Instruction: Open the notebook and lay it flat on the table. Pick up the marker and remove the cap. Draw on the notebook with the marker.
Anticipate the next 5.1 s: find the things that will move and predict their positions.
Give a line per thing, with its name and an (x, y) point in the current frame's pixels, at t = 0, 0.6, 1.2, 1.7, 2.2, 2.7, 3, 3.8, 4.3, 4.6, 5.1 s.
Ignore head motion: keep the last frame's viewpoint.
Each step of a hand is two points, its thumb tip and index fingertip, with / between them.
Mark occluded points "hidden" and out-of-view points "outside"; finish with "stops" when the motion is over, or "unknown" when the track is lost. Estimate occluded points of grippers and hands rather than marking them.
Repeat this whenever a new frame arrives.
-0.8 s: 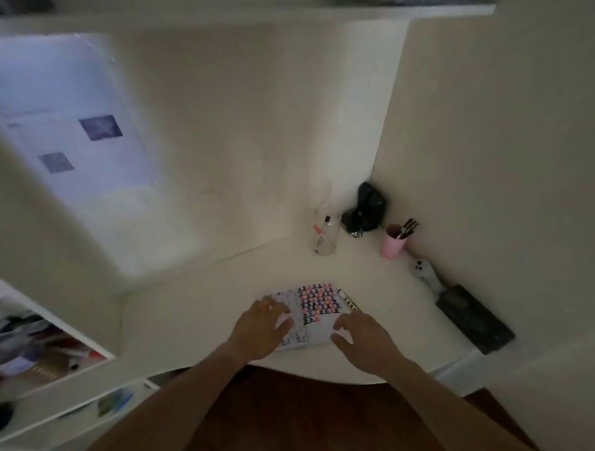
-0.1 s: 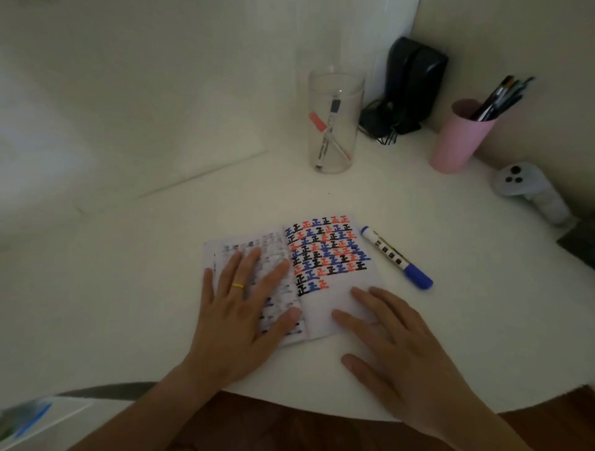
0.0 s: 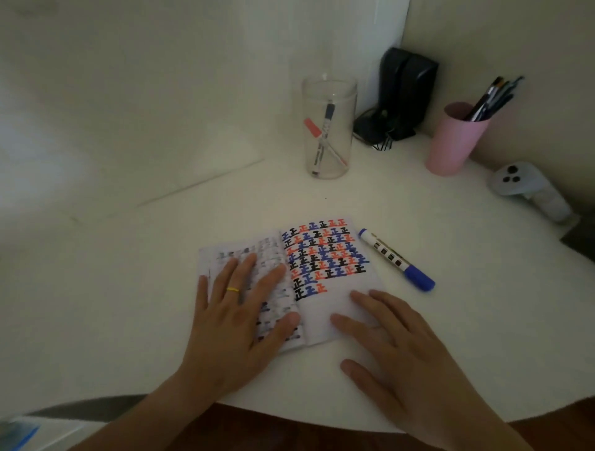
white marker with blue end: (387, 252) (387, 252) (380, 244) (343, 201) (370, 217) (374, 214) (375, 211) (392, 252) stops
blue marker cap: (419, 278) (419, 278) (385, 266) (356, 255) (317, 244) (327, 240) (318, 243) (303, 262) stops
left hand: (290, 315)/(279, 267) (286, 335)/(266, 303) (291, 298)/(284, 277) (311, 255)/(311, 245) (323, 259)/(321, 240) (324, 249)/(315, 253) (315, 241)/(316, 263) (311, 274)/(314, 259) stops
right hand: (346, 361)/(337, 318) (356, 367)/(346, 324) (377, 292)/(369, 260) (341, 234)/(337, 206) (329, 237)/(329, 234) (331, 228)/(331, 250) (338, 222)/(331, 241) (344, 273)/(342, 272) (342, 275)/(341, 275) (346, 275)/(345, 276) (343, 278)/(340, 278)

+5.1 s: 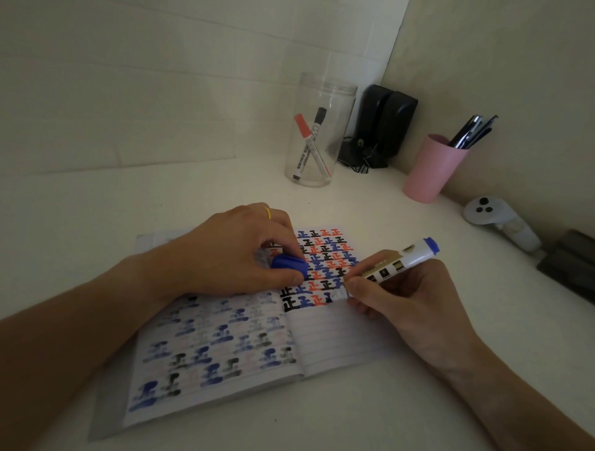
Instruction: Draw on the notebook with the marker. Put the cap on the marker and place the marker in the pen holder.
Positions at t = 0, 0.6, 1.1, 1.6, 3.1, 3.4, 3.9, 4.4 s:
white marker with blue end: (393, 266) (407, 216) (360, 199) (345, 196) hidden (327, 241) (348, 58) (327, 108)
blue marker cap: (290, 265) (289, 262) (270, 196) (268, 182) (323, 222) (324, 184) (399, 53) (343, 63)
left hand: (308, 277)/(308, 260) (308, 271)/(306, 255) (273, 199)/(283, 183) (265, 194)/(263, 175) (288, 204)/(296, 192) (280, 200)/(286, 187) (248, 180)/(252, 159) (252, 187)/(255, 165)
right hand: (350, 282)/(348, 281) (372, 221)/(365, 231) (350, 187)/(342, 175) (342, 193)/(334, 188) (290, 204)/(319, 252) (327, 193)/(304, 193) (383, 63)/(395, 50) (343, 75)/(346, 91)

